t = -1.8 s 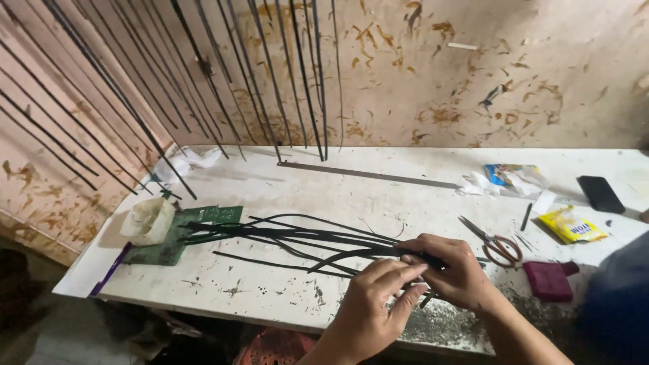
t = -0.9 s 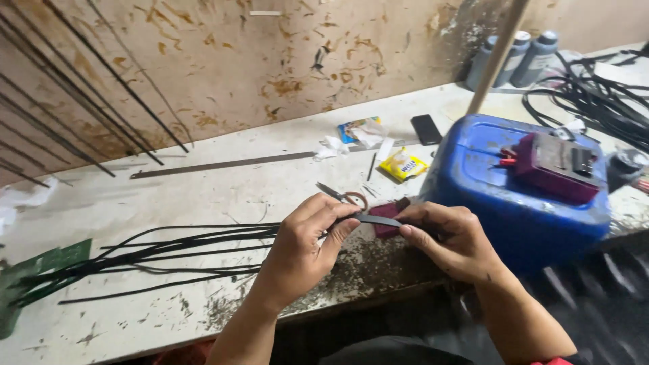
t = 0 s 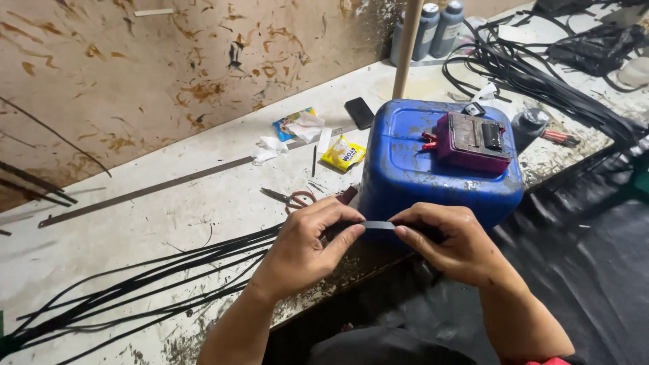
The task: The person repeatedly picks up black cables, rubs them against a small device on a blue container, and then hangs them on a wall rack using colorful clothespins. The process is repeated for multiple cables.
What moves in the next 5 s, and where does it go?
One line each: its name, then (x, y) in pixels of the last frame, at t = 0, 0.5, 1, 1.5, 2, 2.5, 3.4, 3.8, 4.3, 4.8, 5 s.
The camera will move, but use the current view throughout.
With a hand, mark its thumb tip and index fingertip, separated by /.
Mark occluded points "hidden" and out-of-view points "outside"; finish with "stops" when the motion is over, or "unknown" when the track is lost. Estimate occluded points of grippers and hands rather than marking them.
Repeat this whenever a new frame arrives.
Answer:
black cable strip: (377, 225) (347, 217) (370, 194) (434, 173) (472, 140) (495, 130) (479, 127) (471, 129) (469, 127) (475, 132) (486, 134)
left hand: (360, 226)/(368, 221) (324, 217)/(331, 209) (336, 201)/(334, 187) (397, 176)/(398, 162) (424, 134)/(417, 145) (481, 126)/(489, 126) (468, 129)/(468, 130) (457, 132)/(467, 128) (453, 124)/(461, 125) (457, 132)/(458, 135) (467, 133)/(469, 138)
right hand: (398, 226)/(389, 226) (381, 222)/(374, 219) (408, 206)/(408, 198) (477, 190)/(477, 178) (526, 145)/(521, 143) (512, 128)/(508, 132) (502, 123)/(493, 126) (494, 129)/(485, 131) (495, 127)/(485, 130) (500, 133)/(492, 137) (510, 138)/(503, 139)

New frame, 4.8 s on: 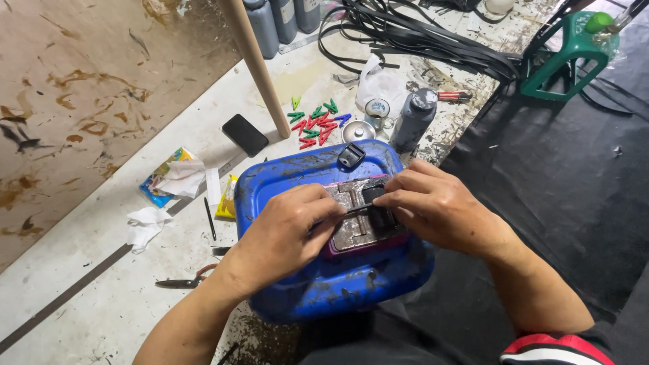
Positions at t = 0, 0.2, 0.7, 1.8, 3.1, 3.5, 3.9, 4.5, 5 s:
black cable strip: (359, 208) (374, 204) (382, 205) (383, 205) (387, 209) (383, 210) (378, 213) (385, 212) (389, 212)
left hand: (337, 218)/(341, 221) (351, 213)/(355, 220) (358, 213)/(360, 222) (357, 215)/(359, 223) (357, 219)/(357, 225) stops
right hand: (389, 200)/(382, 206) (403, 199)/(396, 205) (413, 199)/(407, 207) (415, 200)/(406, 206) (423, 204)/(412, 208) (414, 209)/(402, 211) (405, 214)/(392, 215) (422, 209)/(410, 212) (429, 209)/(418, 212)

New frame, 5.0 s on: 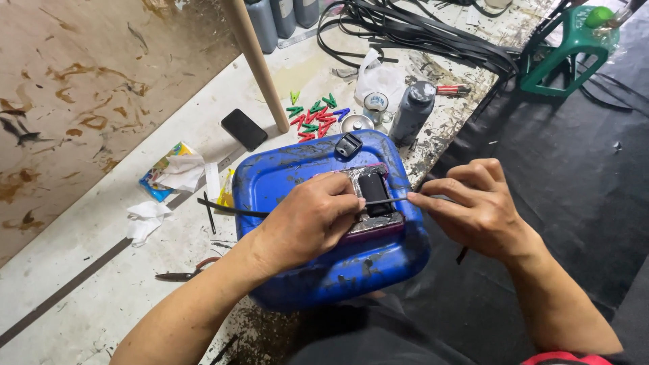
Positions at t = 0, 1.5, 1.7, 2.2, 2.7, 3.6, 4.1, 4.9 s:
black cable strip: (385, 201) (384, 201) (375, 202) (374, 201) (372, 200) (371, 201) (372, 202) (393, 197)
right hand: (425, 197)/(415, 200) (418, 196)/(407, 200) (403, 201)/(386, 201) (400, 202)/(386, 202) (396, 197)/(385, 199) (393, 197)/(385, 202) (392, 198)/(386, 201) (411, 188)/(406, 197)

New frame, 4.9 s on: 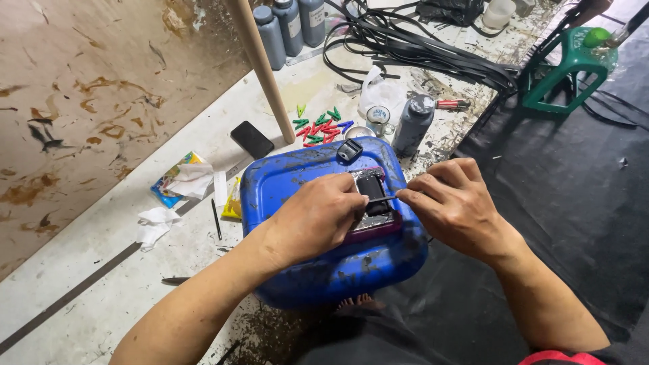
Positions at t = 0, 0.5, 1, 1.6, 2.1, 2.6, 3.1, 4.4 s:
black cable strip: (390, 198) (417, 195) (436, 203) (410, 340) outside outside outside outside
left hand: (352, 208)/(355, 217) (361, 211)/(375, 206) (373, 214)/(371, 212) (385, 341)/(391, 360) outside outside unknown
right hand: (407, 189)/(403, 197) (422, 188)/(415, 194) (448, 200)/(439, 202) (424, 347)/(418, 339) outside outside outside outside

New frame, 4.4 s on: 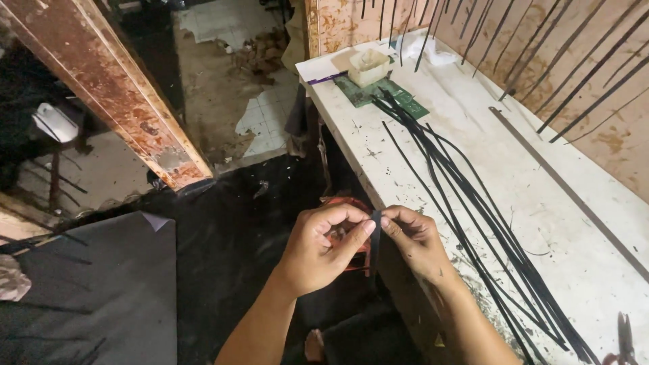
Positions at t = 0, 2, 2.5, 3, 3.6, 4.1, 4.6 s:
black cable strip: (374, 248) outside outside outside outside outside outside
left hand: (374, 228)/(373, 231) outside unknown

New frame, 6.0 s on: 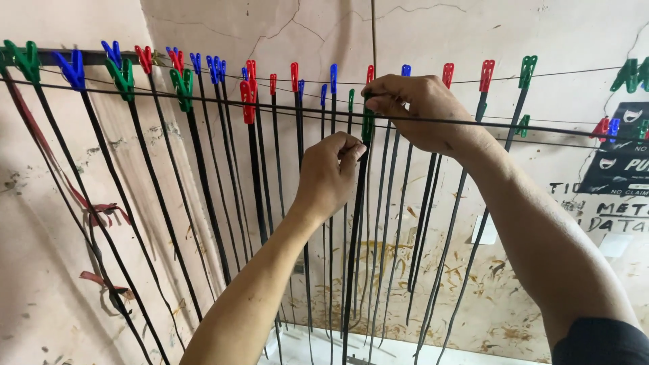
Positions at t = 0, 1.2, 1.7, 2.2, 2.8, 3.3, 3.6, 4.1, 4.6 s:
black cable strip: (353, 248) outside outside outside outside outside outside hidden hidden
green clothespin: (368, 120) (331, 107) hidden hidden hidden hidden hidden hidden hidden
left hand: (358, 146)/(362, 151) (336, 214)/(317, 177) (375, 338)/(377, 314) outside outside outside outside outside outside
right hand: (373, 100)/(364, 93) (340, 108)/(339, 73) (423, 275)/(426, 279) outside outside outside outside outside outside

